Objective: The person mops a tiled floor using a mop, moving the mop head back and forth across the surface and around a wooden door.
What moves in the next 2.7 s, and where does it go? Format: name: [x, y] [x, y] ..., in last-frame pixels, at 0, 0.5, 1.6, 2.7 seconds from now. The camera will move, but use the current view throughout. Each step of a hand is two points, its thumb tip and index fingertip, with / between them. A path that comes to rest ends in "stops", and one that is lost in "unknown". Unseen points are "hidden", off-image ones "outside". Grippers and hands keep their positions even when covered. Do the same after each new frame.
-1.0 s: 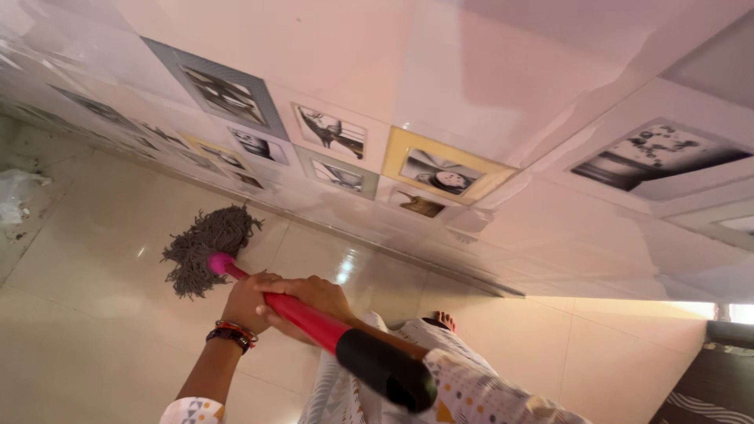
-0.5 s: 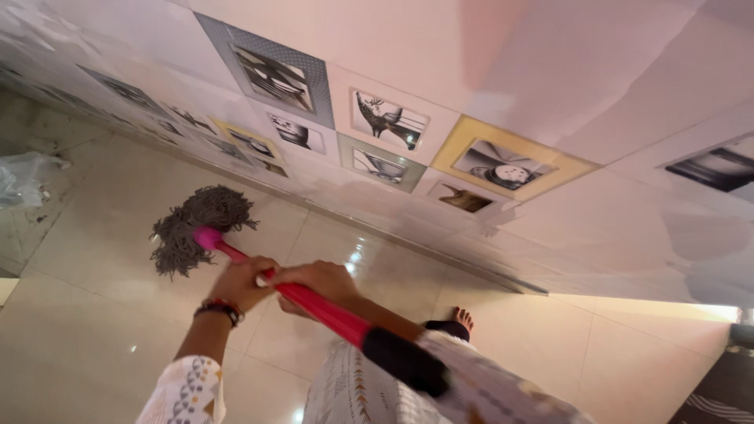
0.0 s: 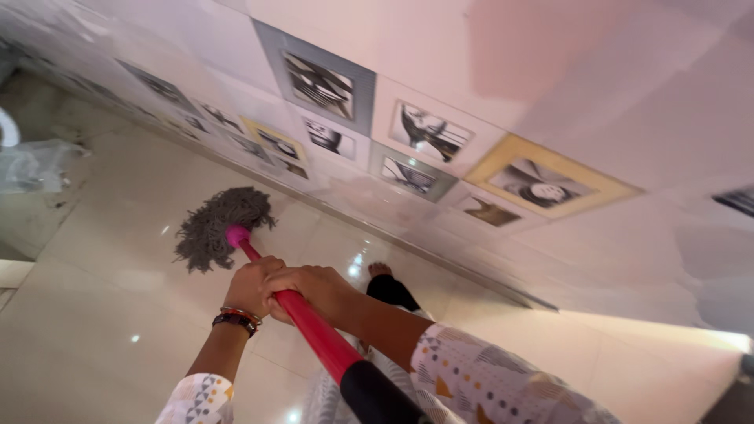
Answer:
red-handled mop with gray string head: [251, 252] [230, 249] [207, 212] [244, 208]
left hand: [286, 283]/[282, 277] [266, 284]/[271, 276] [251, 255]/[252, 245] [285, 254]/[286, 232]
right hand: [275, 308]/[269, 300] [267, 317]/[254, 307] [217, 281]/[223, 260] [257, 277]/[256, 263]

